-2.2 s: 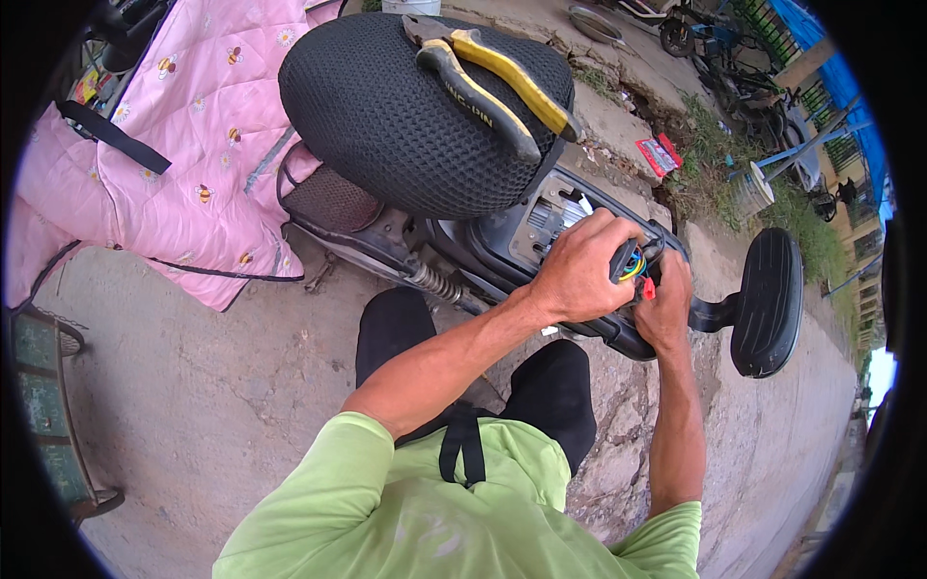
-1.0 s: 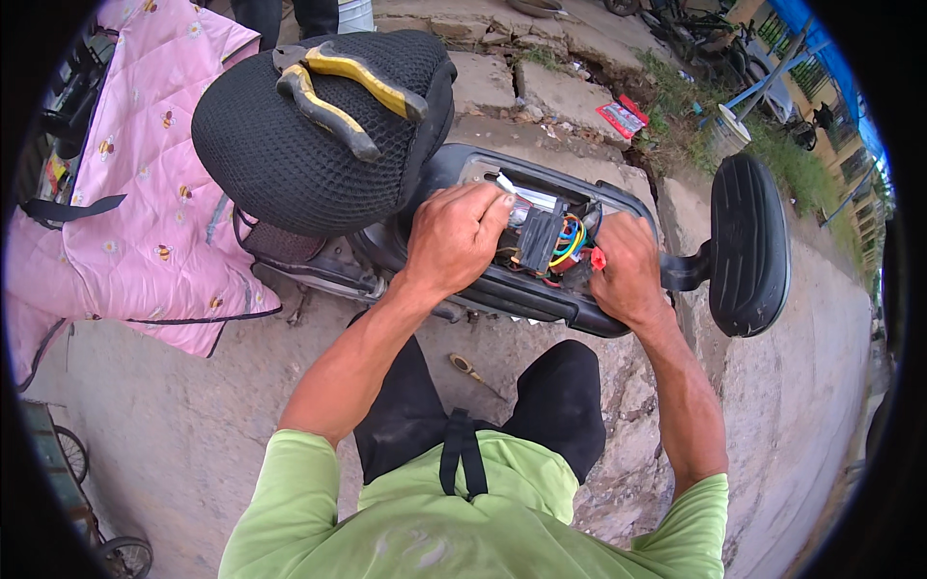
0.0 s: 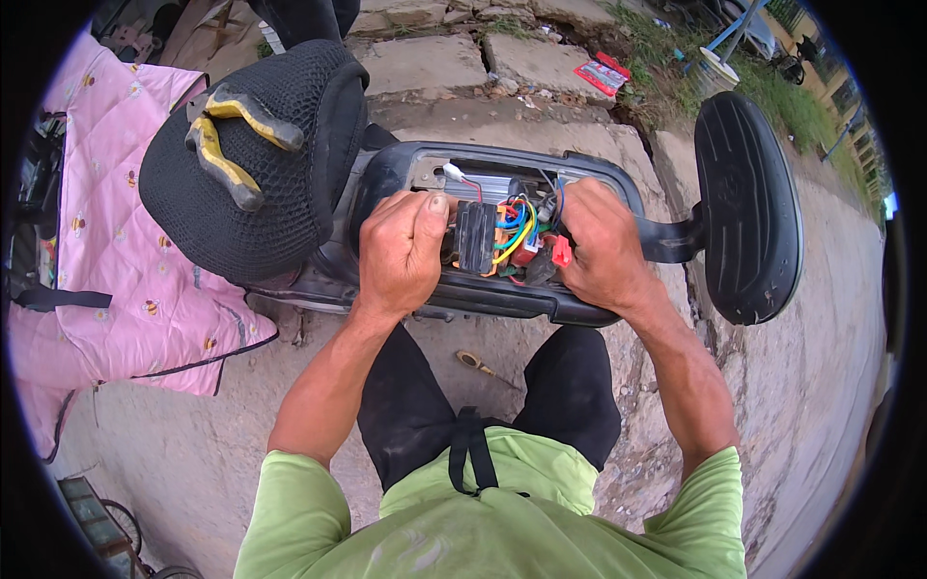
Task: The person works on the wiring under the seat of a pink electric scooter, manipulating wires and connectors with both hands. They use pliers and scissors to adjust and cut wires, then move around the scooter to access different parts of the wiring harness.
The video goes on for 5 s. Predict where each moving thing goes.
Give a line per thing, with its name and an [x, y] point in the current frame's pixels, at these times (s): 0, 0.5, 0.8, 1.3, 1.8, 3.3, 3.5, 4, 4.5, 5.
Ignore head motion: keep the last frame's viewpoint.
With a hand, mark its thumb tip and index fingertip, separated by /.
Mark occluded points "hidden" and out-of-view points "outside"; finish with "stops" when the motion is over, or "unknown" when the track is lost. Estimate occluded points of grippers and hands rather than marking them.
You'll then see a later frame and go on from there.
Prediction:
silver finned controller box: [484, 191] [484, 191] [484, 191] [484, 191] [484, 191] [563, 28] [513, 24] [497, 38] stops
multicolored wire harness with terminal block and connectors: [500, 236] [502, 241] [503, 238] [493, 244] [479, 261] [498, 171] [489, 155] [476, 151] [484, 154] [484, 159]
left hand: [445, 199]/[450, 208] [464, 232]/[451, 216] [473, 245]/[449, 215] [462, 249]/[447, 215] [449, 283]/[445, 229] [444, 217]/[429, 190] [436, 204]/[428, 182] [399, 196]/[402, 183] [477, 245]/[487, 209] [450, 277]/[455, 262]
right hand: [561, 232]/[566, 218] [570, 235]/[569, 220] [566, 235]/[571, 216] [569, 233]/[563, 214] [588, 222]/[552, 195] [567, 59]/[563, 51] [518, 33]/[521, 34] [506, 33]/[522, 37] [505, 45]/[511, 63] [505, 47]/[496, 66]

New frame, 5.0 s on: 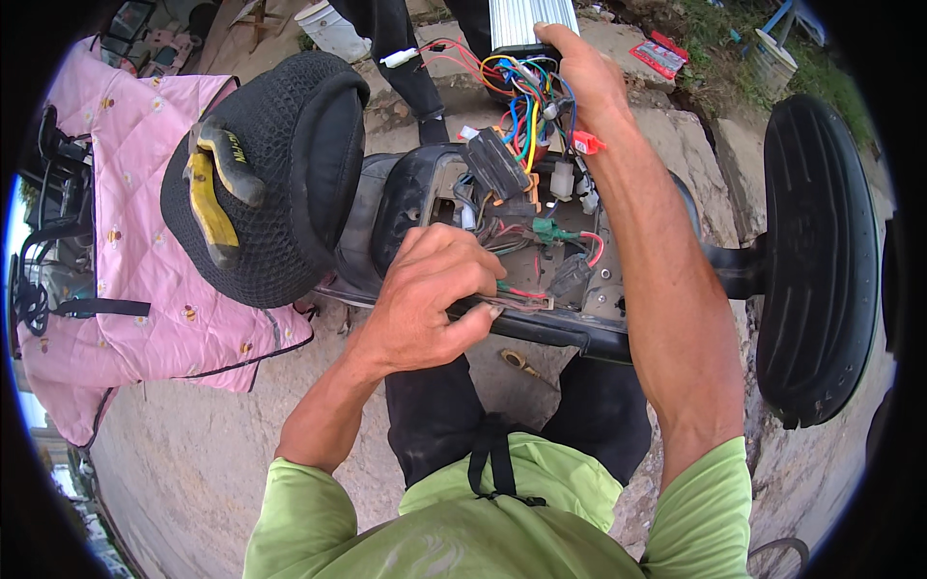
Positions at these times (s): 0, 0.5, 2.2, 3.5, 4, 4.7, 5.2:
multicolored wire harness with terminal block and connectors: [516, 171] [495, 182] [517, 180] [476, 194] [475, 194] [503, 187] [512, 199]
left hand: [475, 305]/[480, 292] [407, 268]/[421, 255] [500, 270]/[504, 242] [438, 247]/[427, 239] [433, 244]/[424, 235] [500, 313]/[496, 284] [478, 229]/[439, 161]
right hand: [538, 32]/[532, 54] [530, 34]/[523, 56] [551, 19]/[519, 29] [537, 25]/[527, 47] [543, 21]/[524, 40] [563, 13]/[524, 16] [580, 4]/[525, 12]

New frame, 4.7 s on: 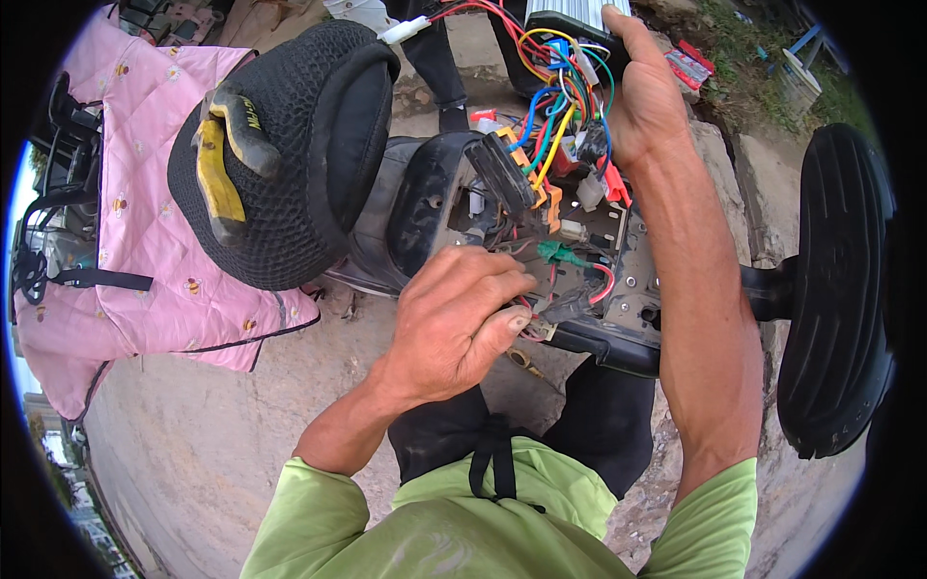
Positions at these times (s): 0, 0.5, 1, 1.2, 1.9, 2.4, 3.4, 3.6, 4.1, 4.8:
silver finned controller box: [574, 19] [578, 20] [716, 28] [718, 47] [721, 97] [732, 125] [734, 181] [739, 186] [744, 194] [747, 190]
multicolored wire harness with terminal block and connectors: [536, 181] [544, 194] [601, 246] [602, 263] [586, 273] [588, 288] [565, 289] [577, 292] [558, 297] [553, 285]
left hand: [523, 312]/[520, 281] [506, 222]/[470, 148] [549, 350]/[539, 291] [548, 364]/[545, 315] [528, 358]/[516, 280] [536, 352]/[528, 270] [508, 294]/[511, 252] [513, 278]/[538, 239] [500, 276]/[523, 250] [499, 249]/[516, 224]
right hand: [609, 9]/[567, 8] [628, 3]/[569, 5] [665, 33]/[598, 2] [664, 39]/[622, 18] [687, 45]/[660, 36] [694, 67]/[662, 65] [725, 85]/[690, 102] [717, 75]/[689, 101] [727, 77]/[695, 107] [716, 68]/[681, 76]

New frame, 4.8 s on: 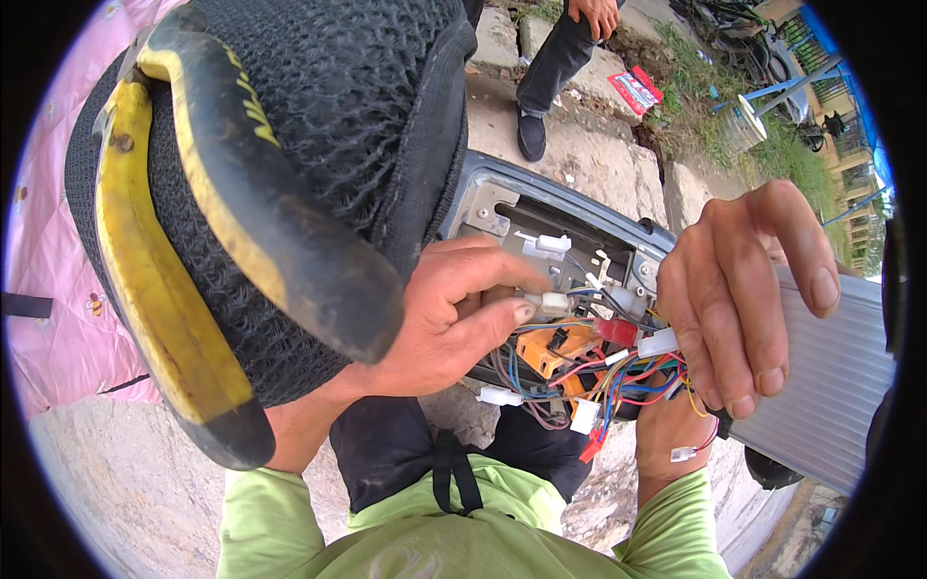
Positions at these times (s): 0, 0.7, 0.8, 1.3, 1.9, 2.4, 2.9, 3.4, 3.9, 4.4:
silver finned controller box: [820, 384] [823, 375] [823, 376] [817, 384] [825, 338] [689, 117] [664, 85] [655, 81] [655, 91] [659, 97]
multicolored wire harness with terminal block and connectors: [579, 362] [578, 352] [577, 349] [580, 355] [579, 345] [610, 306] [562, 234] [537, 230] [499, 221] [524, 235]
left hand: [515, 314]/[538, 287] [508, 272]/[521, 255] [499, 280]/[513, 259] [473, 365]/[488, 345] [513, 276]/[518, 252] [558, 367]/[571, 268] [549, 270]/[524, 211] [489, 221]/[509, 189] [411, 188]/[468, 174] [460, 213]/[479, 186]
right hand: [827, 269]/[822, 290] [824, 275]/[823, 271] [827, 272]/[822, 272] [822, 262]/[822, 282] [812, 234]/[799, 207] [756, 115]/[670, 71] [689, 93]/[654, 75] [669, 88]/[641, 79] [700, 87]/[659, 61] [699, 87]/[666, 64]

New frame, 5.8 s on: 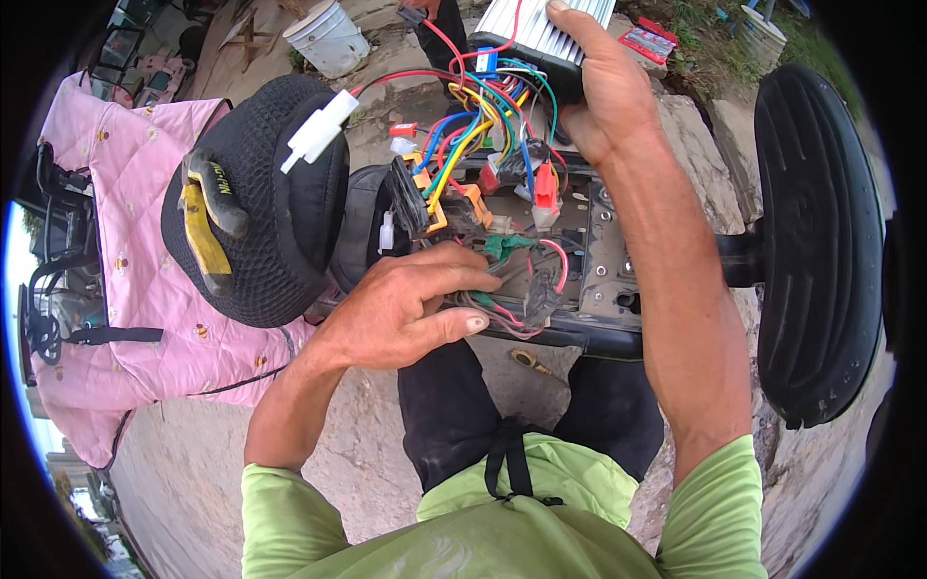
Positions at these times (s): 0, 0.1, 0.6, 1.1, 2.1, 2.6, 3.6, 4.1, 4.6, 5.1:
silver finned controller box: [539, 32] [537, 33] [534, 38] [537, 43] [521, 215] [528, 191] [534, 159] stops
multicolored wire harness with terminal block and connectors: [466, 195] [465, 194] [465, 177] [456, 184] [441, 376] [454, 336] [463, 296] stops
left hand: [481, 328]/[489, 285] [476, 334]/[489, 286] [471, 265]/[475, 258] [450, 260]/[461, 254] [386, 256]/[419, 288] [448, 242]/[461, 273] outside outside [93, 392]/[102, 391] [64, 288]/[70, 285]
right hand: [557, 7]/[533, 7] [554, 6]/[531, 6] [552, 8]/[532, 4] [564, 0]/outside [557, 181]/[591, 219] [603, 179]/[620, 188] [601, 270]/[632, 232] [579, 354]/[626, 287] [232, 457]/[255, 434] [49, 280]/[59, 261]

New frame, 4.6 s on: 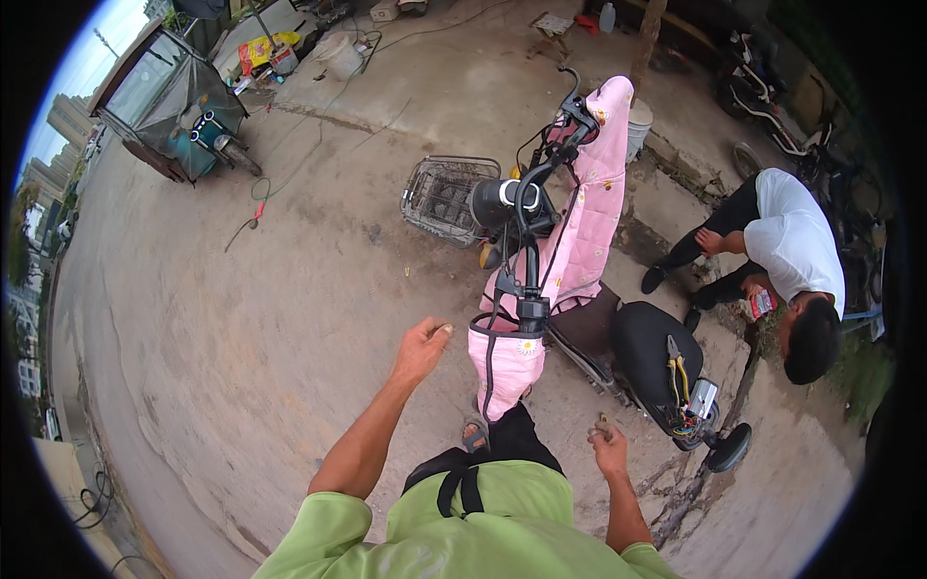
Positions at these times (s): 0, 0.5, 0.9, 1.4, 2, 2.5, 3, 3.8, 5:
thin black cable: hidden hidden [549, 167] [529, 157] [496, 151] [513, 107] [495, 132] [502, 160] [540, 158]
left hand: [444, 331]/[448, 332] [469, 220]/[474, 223] [527, 149]/[533, 149] [508, 128]/[509, 139] [452, 139]/[455, 138] [486, 102]/[490, 106] [475, 124]/[478, 131] [492, 167]/[494, 170] [370, 194]/[370, 199]
right hand: [596, 433]/[598, 424] [571, 287]/[575, 275] [539, 265]/[553, 252] [537, 264]/[550, 260] [534, 259]/[549, 256] [499, 179]/[508, 187] [498, 164]/[494, 166] [487, 181]/[485, 183] [481, 190]/[487, 196]

